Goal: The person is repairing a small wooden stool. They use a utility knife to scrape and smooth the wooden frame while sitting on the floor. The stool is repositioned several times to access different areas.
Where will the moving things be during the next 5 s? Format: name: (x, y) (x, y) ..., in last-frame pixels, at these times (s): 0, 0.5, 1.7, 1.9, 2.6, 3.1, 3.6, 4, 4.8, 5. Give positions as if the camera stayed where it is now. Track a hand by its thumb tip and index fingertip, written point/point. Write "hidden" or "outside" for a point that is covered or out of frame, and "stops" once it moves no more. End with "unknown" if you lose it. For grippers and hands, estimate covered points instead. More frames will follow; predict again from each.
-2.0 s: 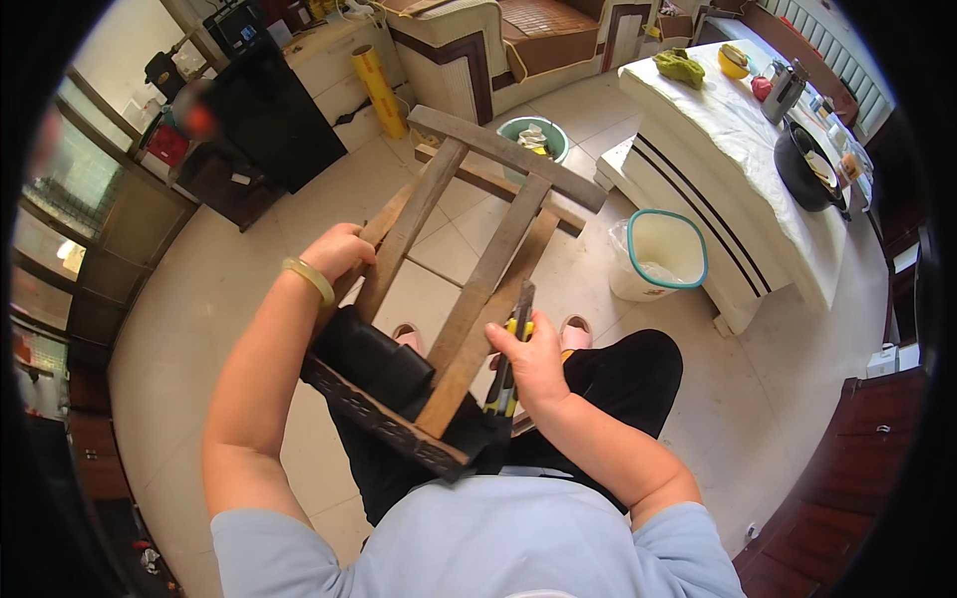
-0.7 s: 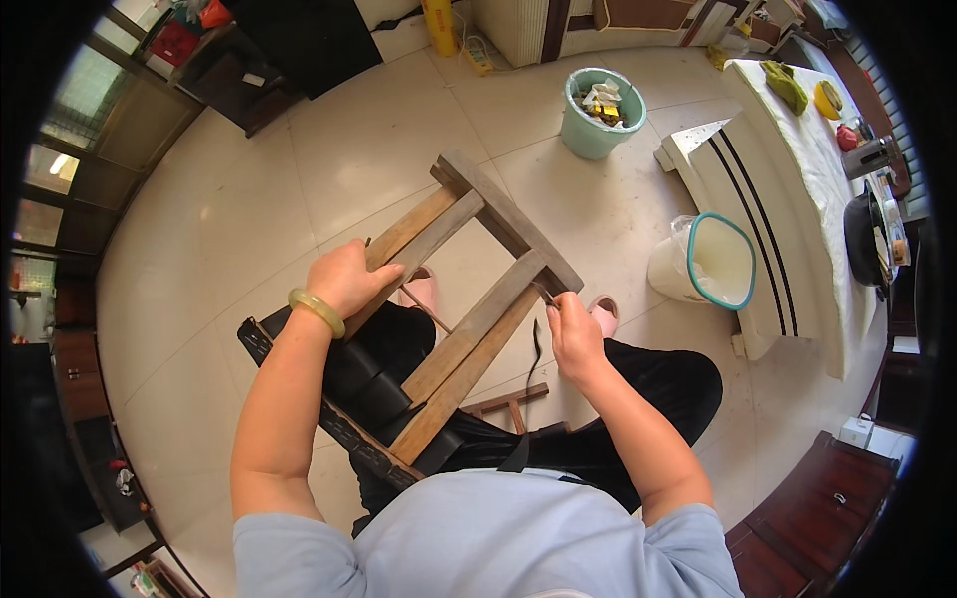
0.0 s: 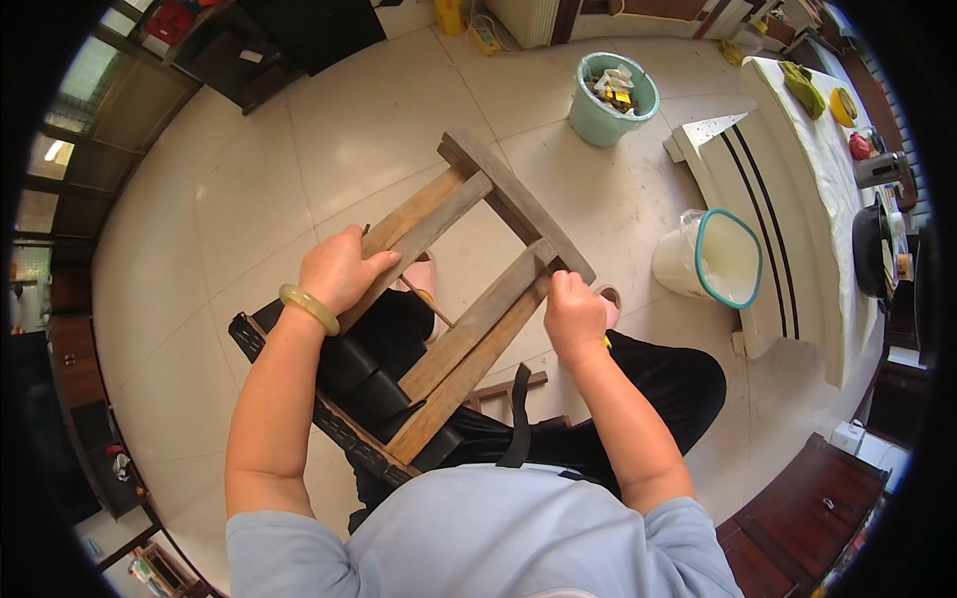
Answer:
yellow and black utility knife: (562, 287) (575, 293) (548, 334) (531, 359) (534, 355) (535, 352) (544, 356) (577, 303) (538, 355) (575, 313)
right hand: (558, 290)/(560, 291) (556, 290)/(558, 293) (529, 334)/(532, 334) (508, 351)/(514, 352) (507, 345)/(520, 349) (494, 342)/(521, 345) (502, 336)/(528, 343) (545, 287)/(568, 298) (498, 335)/(524, 339) (531, 291)/(554, 300)

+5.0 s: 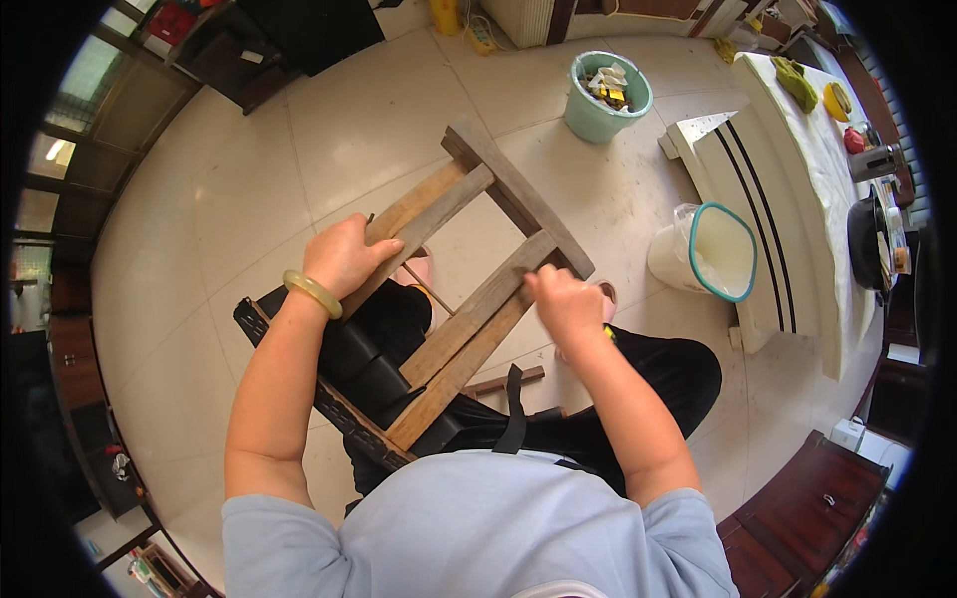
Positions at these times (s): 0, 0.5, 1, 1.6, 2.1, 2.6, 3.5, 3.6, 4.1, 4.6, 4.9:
yellow and black utility knife: (568, 302) (536, 335) (540, 345) (544, 344) (577, 307) (571, 301) (586, 293) (573, 312) (588, 293) (574, 300) (566, 321)
right hand: (525, 281)/(548, 289) (498, 314)/(522, 319) (497, 329)/(525, 333) (504, 323)/(529, 327) (540, 287)/(563, 297) (536, 282)/(559, 292) (555, 271)/(576, 284) (532, 292)/(555, 303) (558, 271)/(578, 284) (537, 284)/(561, 296) (523, 302)/(548, 312)

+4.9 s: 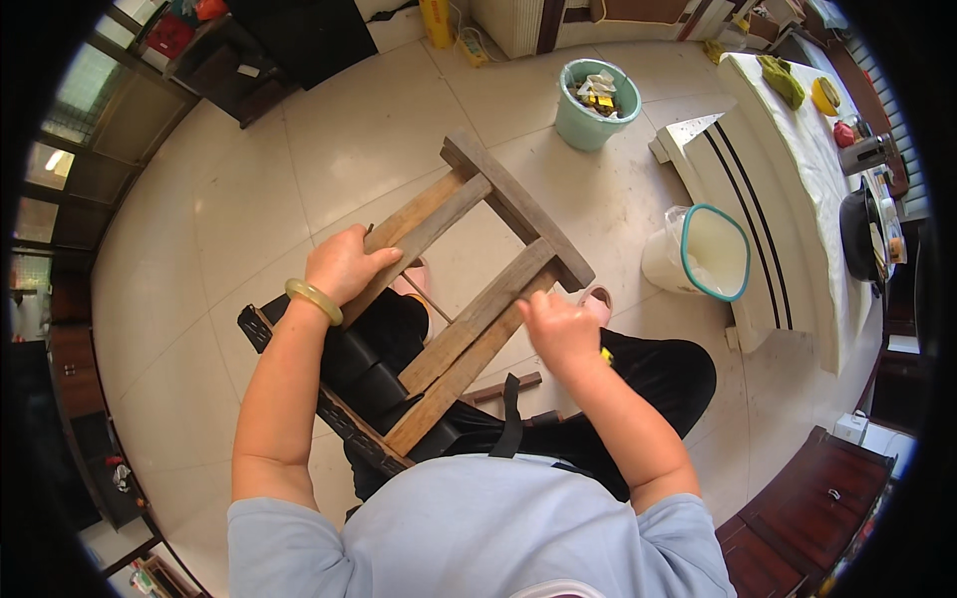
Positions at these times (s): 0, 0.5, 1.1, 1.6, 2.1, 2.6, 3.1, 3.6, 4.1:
yellow and black utility knife: (561, 326) (573, 303) (577, 288) (579, 289) (607, 264) (610, 279) (546, 318) (538, 309) (482, 271)
right hand: (518, 308)/(543, 317) (542, 284)/(562, 296) (548, 265)/(569, 277) (544, 272)/(565, 283) (598, 256)/(611, 270) (600, 273)/(612, 286) (534, 312)/(551, 321) (515, 300)/(534, 307) (452, 258)/(455, 255)

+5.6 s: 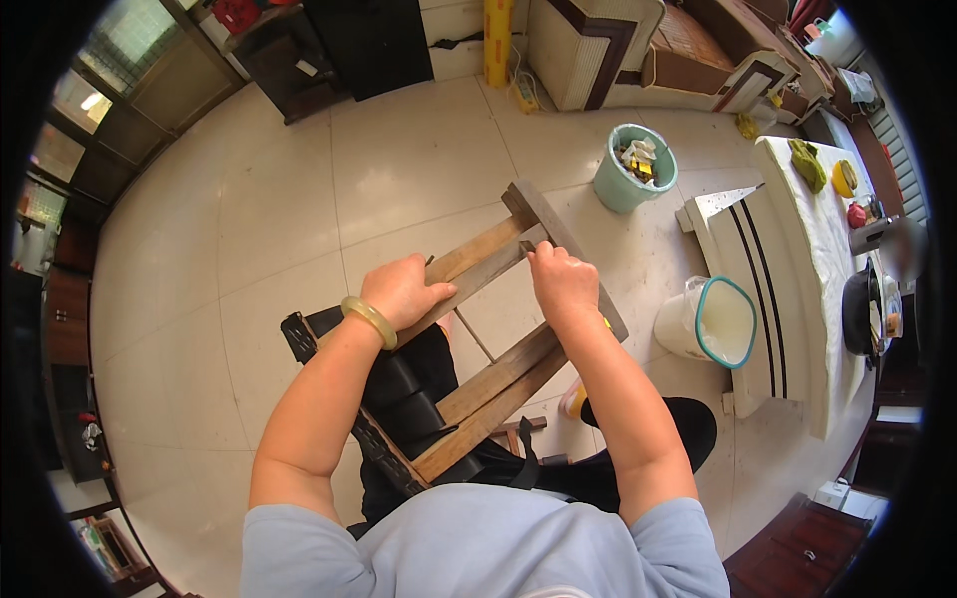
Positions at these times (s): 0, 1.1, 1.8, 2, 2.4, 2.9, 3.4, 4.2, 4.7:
yellow and black utility knife: (562, 280) (571, 273) (593, 299) (612, 335) (596, 361) (564, 383) stops
left hand: (451, 289)/(419, 281) (452, 290)/(421, 281) (451, 290)/(420, 281) (446, 290)/(416, 281) (449, 293)/(415, 274) (445, 297)/(409, 274) (445, 296)/(409, 274) (428, 274)/(408, 271) (428, 275)/(410, 275)
right hand: (529, 260)/(546, 265) (541, 252)/(557, 259) (573, 276)/(589, 288) (596, 318)/(610, 330) (583, 353)/(597, 365) (551, 378)/(565, 383) (552, 374)/(565, 380) stops

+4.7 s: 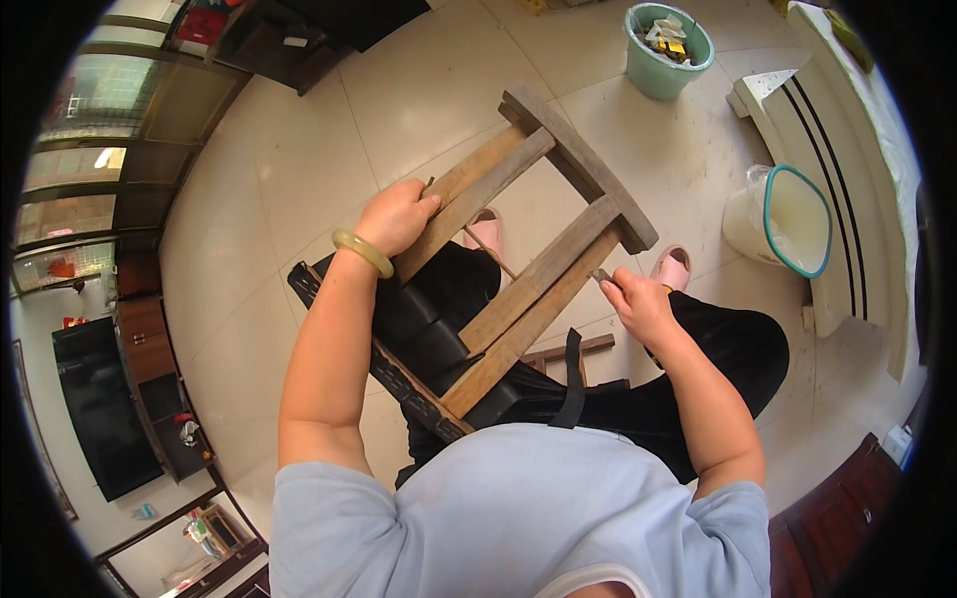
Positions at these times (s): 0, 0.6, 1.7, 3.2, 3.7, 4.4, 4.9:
wooden folding stool with black straps: (471, 272) (469, 270) (466, 254) (548, 181) (560, 181) stops
yellow and black utility knife: (619, 293) (624, 299) (617, 285) (588, 320) (597, 304) (598, 286) (595, 288)
left hand: (436, 199)/(422, 203) (445, 208)/(427, 198) (457, 234)/(421, 188) (537, 181)/(539, 169) (554, 188)/(553, 172) (556, 152)/(543, 178) (555, 157)/(552, 184)
right hand: (602, 283)/(621, 291) (604, 282)/(621, 290) (600, 280)/(618, 286) (577, 318)/(593, 319) (584, 305)/(602, 308) (585, 289)/(603, 295) (582, 289)/(601, 294)

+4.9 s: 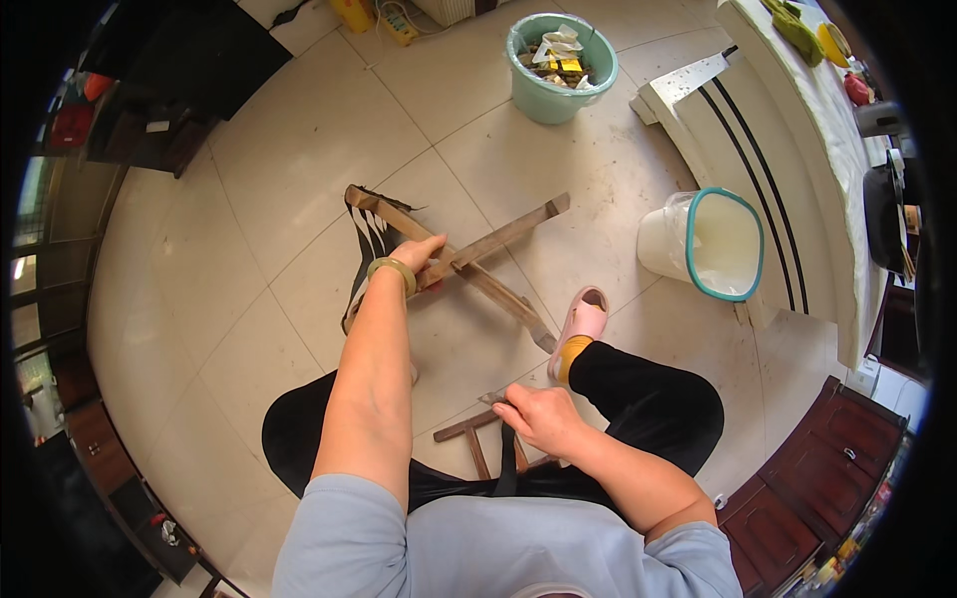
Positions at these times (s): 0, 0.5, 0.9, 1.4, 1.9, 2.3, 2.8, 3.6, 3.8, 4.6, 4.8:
wooden folding stool with black straps: (449, 263) (460, 276) (455, 270) (461, 276) (452, 285) (464, 303) (456, 302) (448, 295) stops
yellow and black utility knife: (510, 402) (513, 410) (544, 386) (561, 380) (552, 379) (543, 366) (536, 368) (557, 342) (575, 323) (565, 355) (567, 357)
left hand: (443, 235)/(445, 262) (452, 272)/(440, 286) (453, 287)/(432, 298) (474, 321)/(449, 308) (482, 338)/(464, 319) (494, 352)/(480, 346) (494, 343)/(489, 337) (488, 331)/(486, 330) stops
right hand: (497, 408)/(518, 406) (499, 413)/(521, 411) (521, 369)/(535, 372) (544, 342)/(548, 348) (536, 340)/(541, 348) (533, 355)/(544, 358) (526, 364)/(526, 359) (545, 330)/(545, 326) (560, 312)/(562, 310) (538, 344)/(538, 336) (537, 345)/(537, 337)

